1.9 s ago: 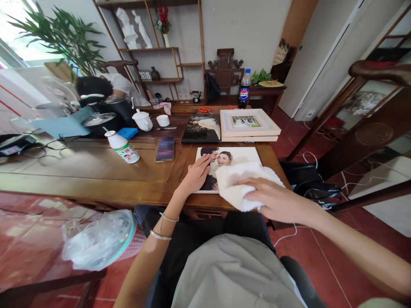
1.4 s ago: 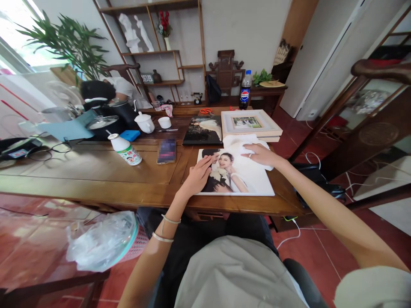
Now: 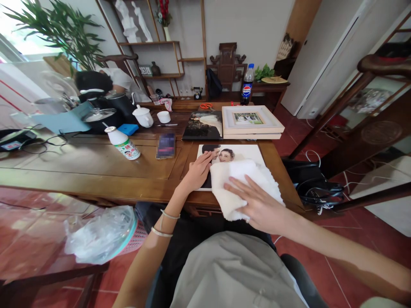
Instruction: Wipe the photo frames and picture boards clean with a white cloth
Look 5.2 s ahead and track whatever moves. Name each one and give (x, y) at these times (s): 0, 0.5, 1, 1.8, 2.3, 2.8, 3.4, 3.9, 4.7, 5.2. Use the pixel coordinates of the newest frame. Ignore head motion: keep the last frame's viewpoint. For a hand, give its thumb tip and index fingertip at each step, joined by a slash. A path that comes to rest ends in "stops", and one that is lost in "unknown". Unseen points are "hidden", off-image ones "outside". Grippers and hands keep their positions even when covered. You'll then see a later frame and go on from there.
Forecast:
white cloth: (244, 187) (241, 147) (243, 183) (241, 174) (240, 160) (229, 179) (236, 151) (234, 147) (261, 162) (252, 171)
right hand: (249, 212)/(233, 212) (236, 156)/(225, 156) (243, 206)/(227, 203) (233, 195)/(221, 189) (230, 174)/(220, 168) (223, 203)/(212, 197) (226, 155)/(221, 154) (225, 150)/(220, 148) (264, 170)/(250, 164) (267, 188)/(248, 186)

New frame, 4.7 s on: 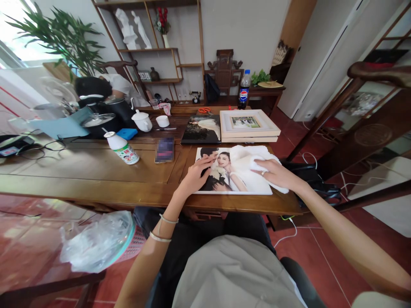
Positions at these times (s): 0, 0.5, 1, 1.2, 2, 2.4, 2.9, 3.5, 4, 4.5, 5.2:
white cloth: (258, 165) (249, 174) (250, 163) (250, 190) (252, 183) (249, 164) (248, 169) (242, 152) (241, 188) (239, 150) (240, 183)
left hand: (210, 168)/(217, 163) (211, 169)/(217, 163) (210, 169)/(217, 162) (209, 169)/(216, 160) (210, 169)/(216, 161) (210, 169)/(216, 162) (210, 169)/(216, 162) (210, 169)/(216, 161) (208, 170)/(216, 161) (209, 169)/(216, 161) (203, 165)/(199, 153)
right hand: (262, 173)/(247, 167) (264, 190)/(246, 189) (258, 177)/(243, 176) (272, 209)/(253, 215) (268, 203)/(249, 208) (257, 175)/(242, 173) (256, 183)/(239, 182) (242, 162)/(231, 158) (245, 209)/(226, 207) (235, 160)/(223, 157) (249, 196)/(231, 194)

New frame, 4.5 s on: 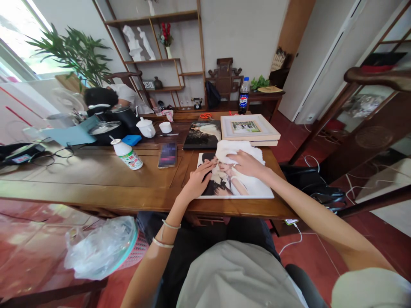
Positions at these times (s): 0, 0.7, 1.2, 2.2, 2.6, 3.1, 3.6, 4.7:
white cloth: (240, 154) (242, 187) (206, 170) (254, 169) (278, 168) (287, 156) (260, 174) (259, 171)
wedding photo board with yellow stand: (233, 175) (233, 175) (232, 174) (263, 145) (242, 168) (229, 176) stops
left hand: (211, 173)/(218, 166) (205, 169)/(201, 157) (182, 165)/(194, 163) (218, 173)/(215, 169) (207, 167)/(205, 167) (202, 165)/(201, 167) (207, 163)/(204, 165) (209, 173)/(208, 164)
right hand: (237, 164)/(225, 161) (250, 200)/(233, 198) (212, 187)/(199, 186) unknown

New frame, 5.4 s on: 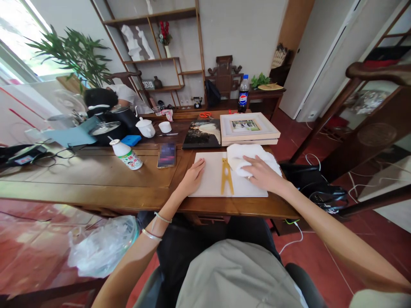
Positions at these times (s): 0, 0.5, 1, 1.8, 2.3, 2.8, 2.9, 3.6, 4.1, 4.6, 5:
white cloth: (252, 161) (252, 166) (259, 188) (251, 187) (241, 162) (238, 171) (236, 162) (232, 173) (220, 155) (246, 158) (221, 177)
left hand: (204, 169)/(208, 162) (204, 169)/(208, 163) (204, 169)/(209, 162) (204, 169)/(209, 162) (204, 169)/(209, 162) (204, 169)/(209, 163) (204, 169)/(209, 163) (204, 169)/(209, 163) (204, 168)/(210, 162) (204, 168)/(209, 162) (200, 163)/(204, 154)
right hand: (252, 177)/(240, 172) (253, 180)/(240, 177) (258, 205)/(242, 198) (247, 207)/(229, 198) (235, 177)/(222, 172) (230, 186)/(218, 179) (226, 175)/(216, 168) (224, 186)/(214, 181) (209, 157)/(204, 152) (238, 165)/(231, 159) (219, 197)/(206, 195)

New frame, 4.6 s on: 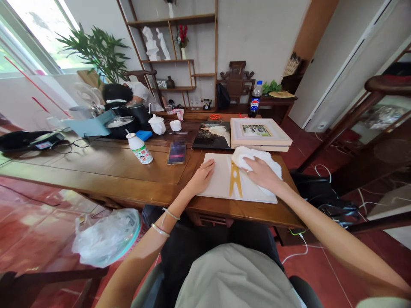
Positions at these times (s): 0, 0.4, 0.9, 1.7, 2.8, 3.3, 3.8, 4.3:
white cloth: (256, 163) (231, 180) (267, 169) (272, 183) (261, 164) (261, 181) (251, 185) (248, 163)
left hand: (214, 169)/(218, 164) (211, 164)/(214, 155) (215, 172)/(220, 166) stops
right hand: (249, 170)/(241, 163) (228, 200)/(215, 196) (263, 179)/(253, 172) (260, 179)/(254, 171) (253, 175)/(243, 169) (254, 192)/(238, 184) (249, 204)/(231, 199) (238, 175)/(228, 170)

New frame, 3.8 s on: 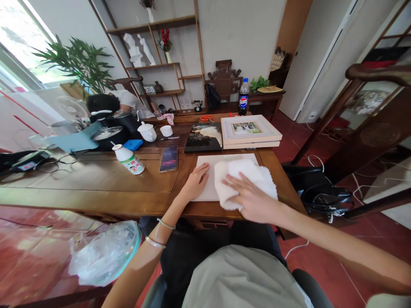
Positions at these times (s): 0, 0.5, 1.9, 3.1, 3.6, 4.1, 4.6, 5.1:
white cloth: (244, 183) (240, 162) (241, 184) (265, 190) (255, 159) (274, 199) (254, 160) (267, 187)
right hand: (244, 203)/(226, 200) (231, 175)/(221, 170) (241, 196)/(227, 194) (270, 203)/(251, 199) (247, 169)/(241, 167) (281, 212)/(259, 212) (248, 165)/(239, 162) (266, 196)/(249, 193)

